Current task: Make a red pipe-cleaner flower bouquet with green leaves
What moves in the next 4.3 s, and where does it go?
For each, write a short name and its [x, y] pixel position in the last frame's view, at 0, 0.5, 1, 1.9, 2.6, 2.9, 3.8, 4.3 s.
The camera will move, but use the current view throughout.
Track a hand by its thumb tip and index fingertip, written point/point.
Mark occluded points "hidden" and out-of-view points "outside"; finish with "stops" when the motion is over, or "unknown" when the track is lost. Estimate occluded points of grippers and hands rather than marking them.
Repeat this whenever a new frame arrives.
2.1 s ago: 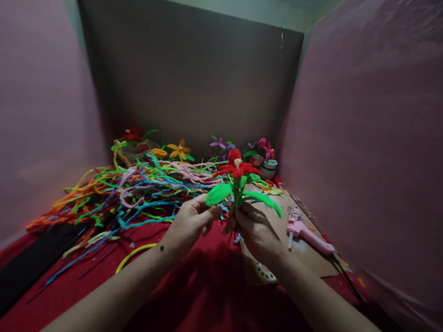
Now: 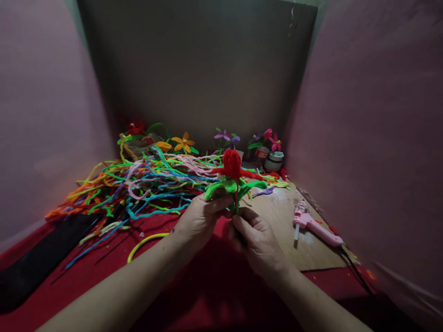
red pipe-cleaner flower bouquet with green leaves: [234, 183] [232, 183] [234, 195] [246, 186] [239, 189] [229, 192] [228, 184] [229, 189]
left hand: [233, 199]/[234, 194] [234, 199]/[233, 204] unknown
right hand: [233, 214]/[231, 222] [236, 208]/[237, 213] [230, 206]/[236, 214] [248, 209]/[247, 225] [245, 210]/[244, 232] [242, 204]/[243, 225] unknown

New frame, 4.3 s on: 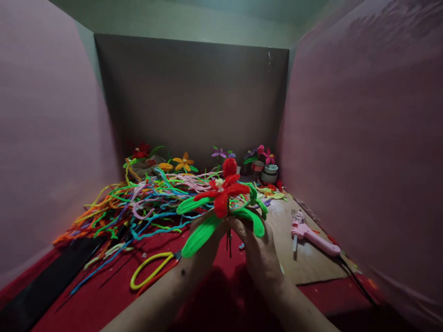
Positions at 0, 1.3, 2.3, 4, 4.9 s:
red pipe-cleaner flower bouquet with green leaves: [225, 205] [233, 208] [236, 215] [282, 140] [244, 138]
right hand: [236, 220]/[235, 215] [245, 225]/[241, 222] unknown

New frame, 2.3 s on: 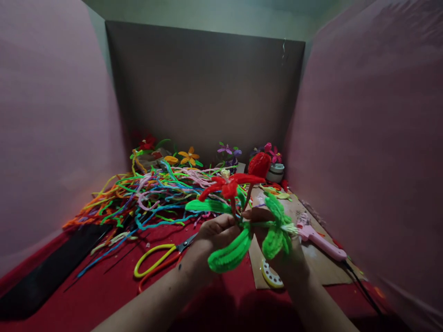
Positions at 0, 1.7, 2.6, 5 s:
red pipe-cleaner flower bouquet with green leaves: [241, 212] [294, 137] [252, 134] [200, 154]
left hand: [241, 226]/[242, 232] [233, 262]/[235, 265] unknown

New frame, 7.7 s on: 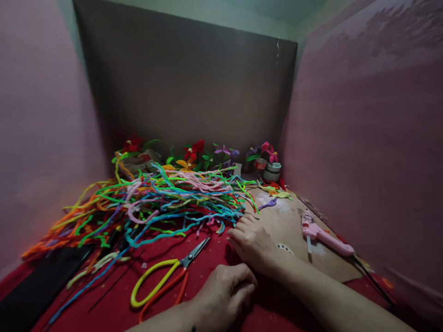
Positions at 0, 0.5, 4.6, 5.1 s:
left hand: [250, 289]/[255, 297] [258, 279]/[254, 301] [185, 207]/[189, 206] [172, 207]/[174, 206]
right hand: [229, 235]/[233, 241] [229, 238]/[223, 242] unknown

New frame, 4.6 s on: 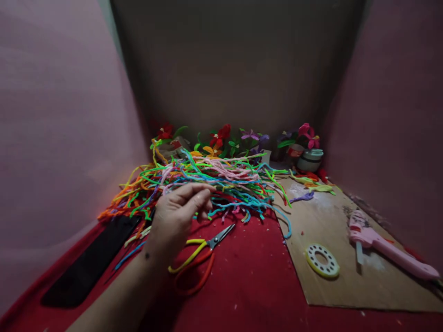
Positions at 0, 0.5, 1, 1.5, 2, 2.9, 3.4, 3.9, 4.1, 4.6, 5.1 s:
wavy teal pipe cleaner: hidden hidden hidden hidden [205, 218] [206, 210] [194, 196] [196, 192] [203, 200] [181, 221] [179, 219]
wavy teal pipe cleaner: hidden hidden hidden hidden hidden [270, 244] [297, 222] [298, 226] [288, 238] [263, 227] [284, 227]
left hand: [211, 194]/[215, 193] [198, 193]/[201, 191] [204, 214]/[206, 214] [202, 219]/[203, 224] [196, 224]/[197, 232] [199, 212]/[201, 210] [165, 194]/[166, 200] [161, 191]/[163, 186] [195, 202]/[195, 181] [226, 225]/[225, 240] [226, 234]/[229, 240]

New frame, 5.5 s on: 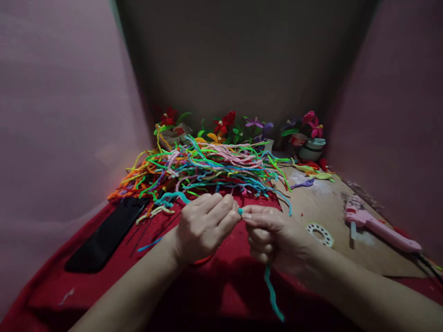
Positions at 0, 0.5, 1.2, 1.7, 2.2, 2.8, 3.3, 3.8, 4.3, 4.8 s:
wavy teal pipe cleaner: [181, 197] [216, 204] [165, 114] [123, 107] [158, 160] [180, 191] [222, 200] [257, 207] [252, 221] [250, 230]
wavy teal pipe cleaner: [268, 273] [261, 201] [242, 227] [282, 293] [229, 242] [213, 223] hidden hidden hidden hidden
left hand: [236, 218]/[239, 215] [217, 198]/[224, 187] [213, 185]/[227, 179] [137, 161]/[152, 161] [183, 220]/[190, 228] [190, 250]/[181, 262] unknown
right hand: [245, 218]/[250, 221] [260, 207]/[250, 212] [247, 231]/[243, 242] [268, 255]/[254, 266] [227, 195]/[226, 197] [228, 185]/[225, 184] [235, 203]/[230, 204] [243, 195]/[230, 197] [264, 179]/[256, 183] [312, 161]/[327, 172]

